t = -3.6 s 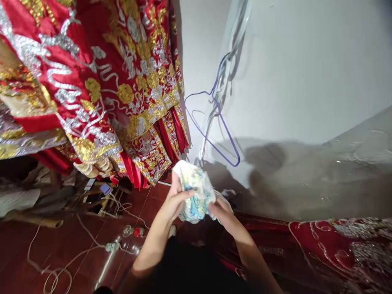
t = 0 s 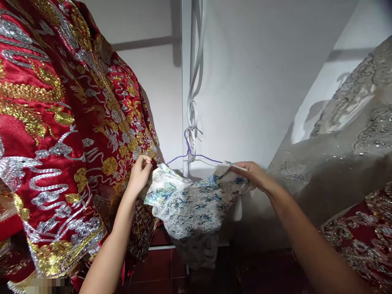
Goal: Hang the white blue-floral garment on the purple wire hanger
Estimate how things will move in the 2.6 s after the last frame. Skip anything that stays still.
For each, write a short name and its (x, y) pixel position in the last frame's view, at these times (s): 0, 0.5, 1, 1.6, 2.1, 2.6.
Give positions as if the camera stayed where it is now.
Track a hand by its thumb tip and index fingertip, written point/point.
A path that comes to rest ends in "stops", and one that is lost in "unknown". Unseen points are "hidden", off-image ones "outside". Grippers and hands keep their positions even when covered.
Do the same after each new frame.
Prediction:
white blue-floral garment: (195, 208) (196, 249) (140, 290) (189, 217) (187, 217) (177, 218)
purple wire hanger: (192, 159) (159, 192) (163, 220) (193, 152) (193, 164) (193, 164)
left hand: (154, 163)/(154, 163) (162, 171)/(165, 176) (200, 213)/(205, 196) (161, 218)/(159, 207) (172, 248)/(176, 236) (166, 249)/(165, 234)
right hand: (230, 168)/(232, 173) (211, 203)/(192, 200) (215, 208)/(220, 215) (231, 173)/(228, 179) (246, 212)/(238, 212) (196, 224)/(192, 232)

